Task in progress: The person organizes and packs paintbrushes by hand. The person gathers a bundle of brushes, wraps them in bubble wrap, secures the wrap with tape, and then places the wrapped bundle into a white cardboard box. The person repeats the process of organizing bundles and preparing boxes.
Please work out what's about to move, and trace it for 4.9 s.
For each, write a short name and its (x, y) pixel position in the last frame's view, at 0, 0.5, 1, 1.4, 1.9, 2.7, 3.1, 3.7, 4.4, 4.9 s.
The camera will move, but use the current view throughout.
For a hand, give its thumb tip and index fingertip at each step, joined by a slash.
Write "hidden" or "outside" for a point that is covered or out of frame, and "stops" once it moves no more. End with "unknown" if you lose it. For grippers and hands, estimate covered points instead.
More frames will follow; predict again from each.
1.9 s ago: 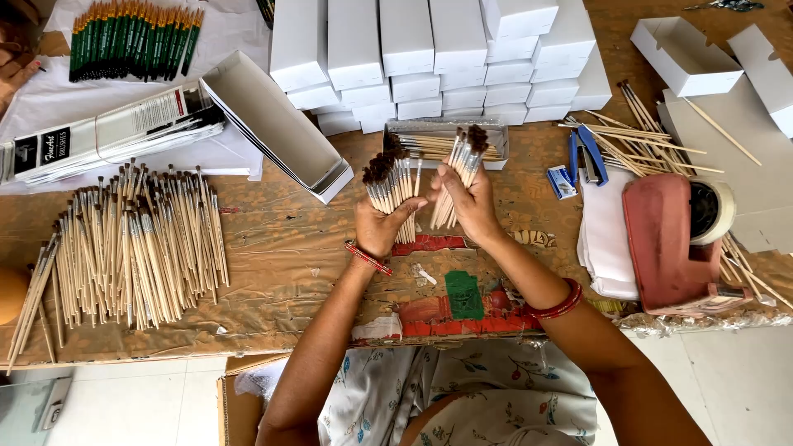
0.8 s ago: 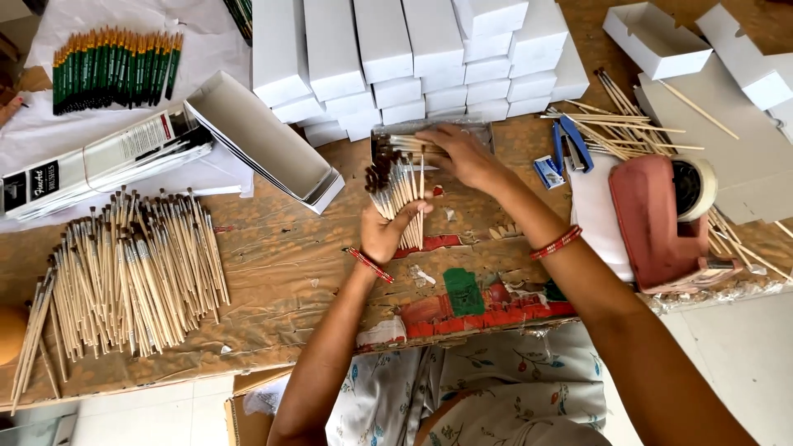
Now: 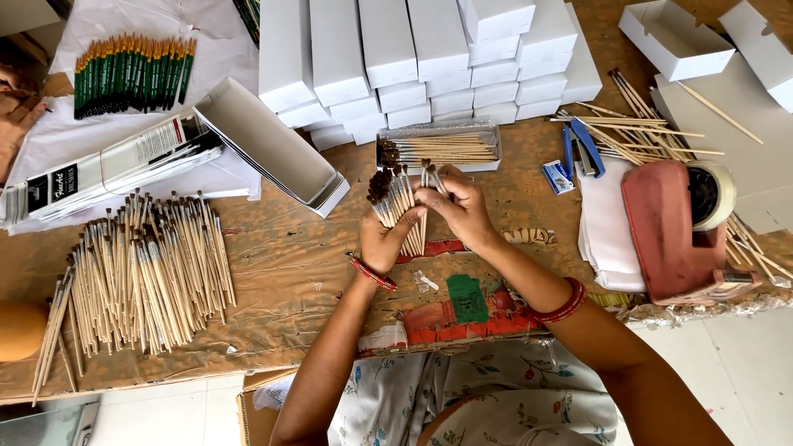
bundle of wooden paintbrushes: (396, 203) (396, 204) (391, 204) (395, 206) (405, 202) (420, 197) (424, 194) (431, 191) (459, 188) (457, 195)
left hand: (421, 210)/(417, 189) (421, 211)/(418, 197) (420, 210)/(409, 190) (421, 213)/(416, 201) (412, 209)/(412, 200) (418, 209)/(413, 199) (407, 206)/(401, 191) (414, 206)/(404, 189) (404, 204)/(408, 193) (400, 201)/(409, 189)
right hand: (421, 196)/(416, 186) (426, 193)/(420, 185) (445, 181)/(434, 176) (426, 199)/(421, 185) (426, 203)/(420, 190) (427, 196)/(422, 185) (426, 196)/(421, 178) (426, 194)/(426, 186) (443, 183)/(438, 172) (437, 192)/(434, 180)

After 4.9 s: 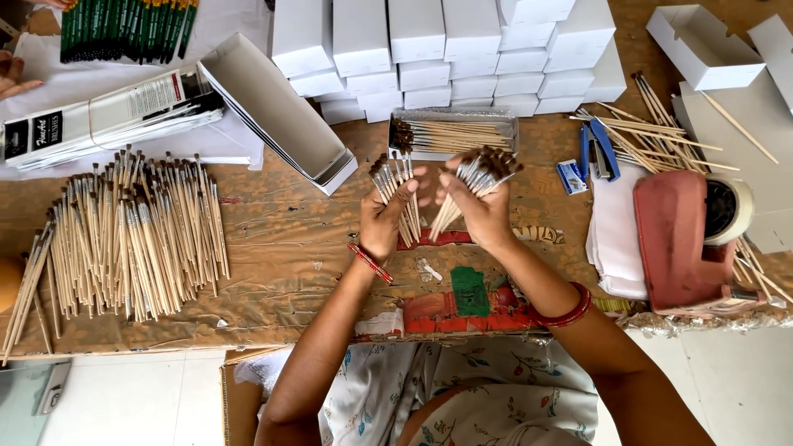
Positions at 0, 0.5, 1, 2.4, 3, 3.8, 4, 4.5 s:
bundle of wooden paintbrushes: (471, 183) (459, 186) (456, 185) (423, 124) (340, 262) (357, 239) (370, 240) (367, 230)
white cardboard box tray: (454, 136) (454, 136) (454, 136) (454, 136) (449, 121) (448, 249) stops
bubble wrap sheet: (456, 115) (456, 115) (456, 115) hidden (451, 100) (446, 211) stops
left hand: (411, 183)/(420, 172) (414, 181)/(426, 162) (420, 185)/(425, 154) (428, 228)/(419, 197) (370, 254)/(354, 257) (375, 252)/(356, 246) (378, 254)/(362, 245) (384, 248)/(362, 236)
right hand: (452, 178)/(451, 165) (436, 189)/(433, 168) (434, 192)/(430, 167) (464, 128)/(429, 103) (464, 146)/(454, 132) (586, 265)/(537, 249) (598, 206)/(603, 192) (601, 196)/(604, 190)

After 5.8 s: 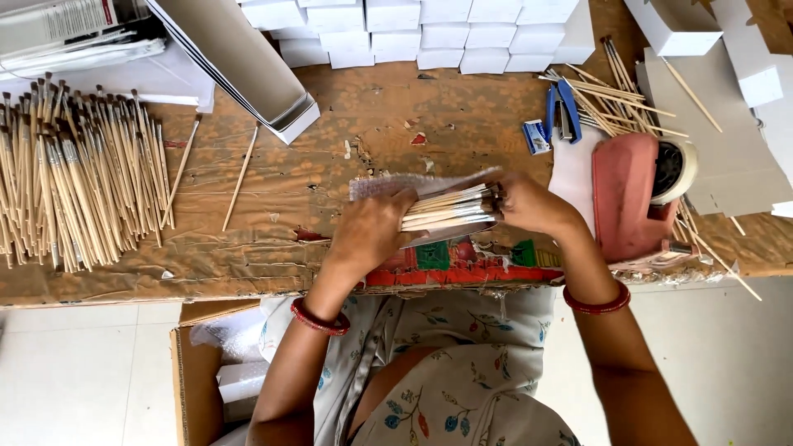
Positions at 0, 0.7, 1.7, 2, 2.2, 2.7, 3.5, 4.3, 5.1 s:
bundle of wooden paintbrushes: (446, 208) (435, 221) (433, 226) (438, 225) (438, 225) (438, 225) (438, 225) hidden hidden
white cardboard box tray: (434, 221) (422, 232) (416, 238) (416, 233) (420, 238) (435, 219) (443, 229) (432, 223) (457, 212)
bubble wrap sheet: (424, 185) (405, 183) (405, 183) (399, 193) (404, 200) (445, 169) (445, 169) (445, 169) (514, 201)
white paper sheet: hidden hidden hidden hidden hidden hidden (587, 191) (441, 212) hidden
left hand: (423, 236)/(409, 204) (424, 250)/(415, 203) (406, 238)/(392, 218) (401, 229)/(387, 212) (399, 229)/(389, 212) (404, 225)/(401, 208) (415, 230)/(413, 212) (437, 228)/(425, 198) (450, 244)/(453, 201)
right hand: (484, 205)/(478, 197) (454, 226)/(444, 191) (452, 232)/(451, 197) (452, 229)/(450, 194) (456, 228)/(454, 198) outside/(568, 432) (595, 176)/(601, 171) (456, 218)/(462, 198) (475, 243)/(493, 220)

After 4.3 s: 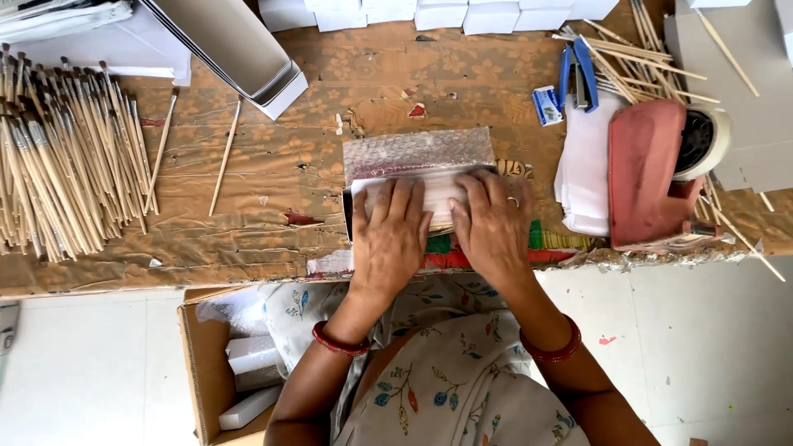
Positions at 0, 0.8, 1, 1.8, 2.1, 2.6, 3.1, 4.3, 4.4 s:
white cardboard box tray: (424, 208) (448, 196) (455, 203) (432, 204) (428, 203) (426, 203) (453, 198) (448, 216) (452, 211)
bubble wrap sheet: (418, 154) (506, 190) (507, 201) (466, 218) (463, 215) (464, 214) (517, 204) hidden hidden
white cardboard box lid: (229, 45) (229, 45) (229, 45) (221, 0) (220, 6) outside (580, 97) (468, 208) (471, 205)
left hand: (430, 212)/(417, 180) (444, 230)/(446, 183) (433, 213)/(443, 172) (187, 2)/(171, 13) (180, 5)/(167, 24) outside (442, 231)/(464, 192) (381, 266)/(384, 239) (352, 267)/(345, 240)
right hand: (450, 202)/(456, 180) (470, 229)/(490, 203) (468, 220)/(460, 185) (471, 206)/(453, 184) (467, 206)/(449, 184) (464, 205)/(449, 184) (473, 166)/(465, 153) (481, 240)/(466, 180) (456, 256)/(427, 191)

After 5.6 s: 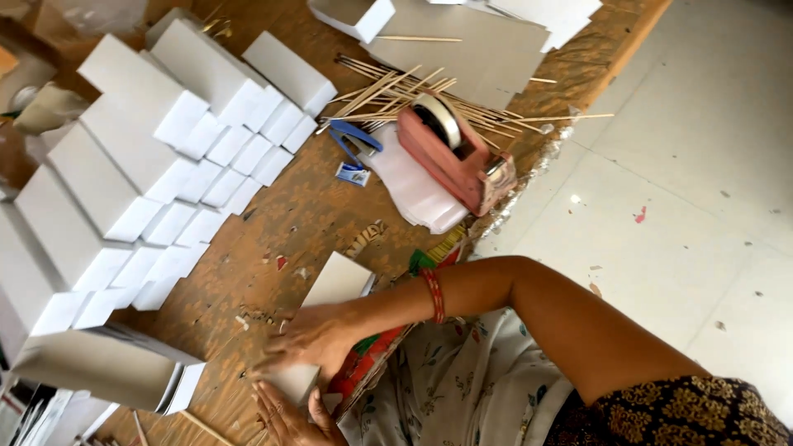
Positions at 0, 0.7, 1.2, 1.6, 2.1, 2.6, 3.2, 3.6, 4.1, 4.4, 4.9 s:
white cardboard box tray: (320, 334) (351, 327) (349, 297) (383, 288) (402, 297) (339, 292) (362, 289) (373, 290) (371, 284) (381, 282) (373, 268)
white cardboard box lid: (320, 325) (353, 325) (350, 295) (384, 286) (403, 296) (337, 291) (359, 287) (373, 288) (373, 282) (381, 280) (369, 267)
left hand: (312, 386)/(262, 382) (378, 330)/(328, 306) (379, 307)/(343, 297) (426, 319)/(394, 299) (441, 388)/(416, 364) (339, 344)/(337, 305) (359, 329)/(340, 313) (369, 327)/(357, 325) (369, 323)/(358, 327) (382, 331)/(369, 334) (375, 319)/(332, 289)
right hand: (321, 388)/(257, 373) (481, 192)/(497, 170) (488, 202)/(490, 196) (524, 195)/(530, 195) (455, 325)/(470, 329) (376, 288)/(399, 269) (403, 265)/(378, 241) (492, 186)/(498, 180) (499, 230)/(509, 228) (407, 316)/(406, 317) (384, 285)/(387, 289)

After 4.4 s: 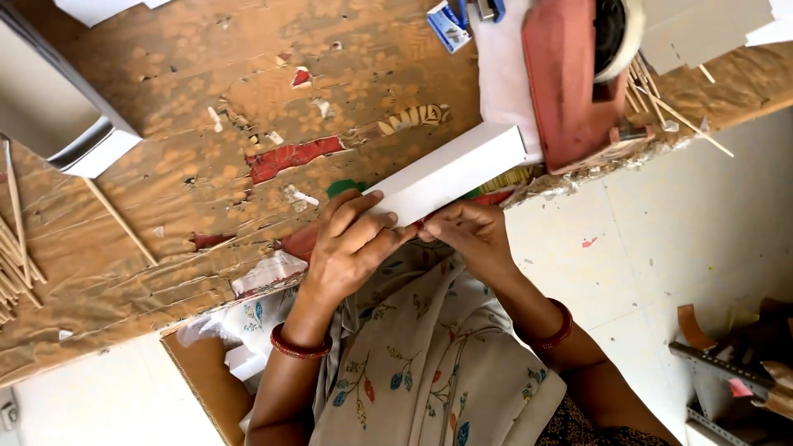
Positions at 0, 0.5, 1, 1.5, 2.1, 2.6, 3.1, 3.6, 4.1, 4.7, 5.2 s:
white cardboard box tray: (440, 180) (433, 155) (364, 221) (446, 167) (494, 220) (516, 214) (390, 204) (441, 171) (447, 174) (460, 174) (446, 177)
white cardboard box lid: (440, 177) (433, 152) (365, 218) (448, 164) (495, 217) (517, 211) (391, 200) (443, 169) (449, 171) (460, 171) (446, 174)
left hand: (408, 234)/(398, 231) (403, 215)/(372, 154) (338, 256)/(252, 173) (467, 179)/(442, 157) (533, 282)/(510, 255) (540, 324)/(552, 264) (370, 245)/(321, 205) (411, 207)/(406, 197) (415, 210)/(409, 198) (422, 221)/(415, 218) (414, 220)/(406, 163)
right hand: (441, 229)/(434, 229) (426, 181)/(421, 186) (584, 137)/(682, 93) (626, 138)/(632, 134) (619, 212)/(622, 212) (543, 235)/(530, 247) (433, 201)/(426, 140) (637, 127)/(695, 114) (629, 150)/(635, 157) (517, 216)/(512, 216) (450, 201)/(442, 205)

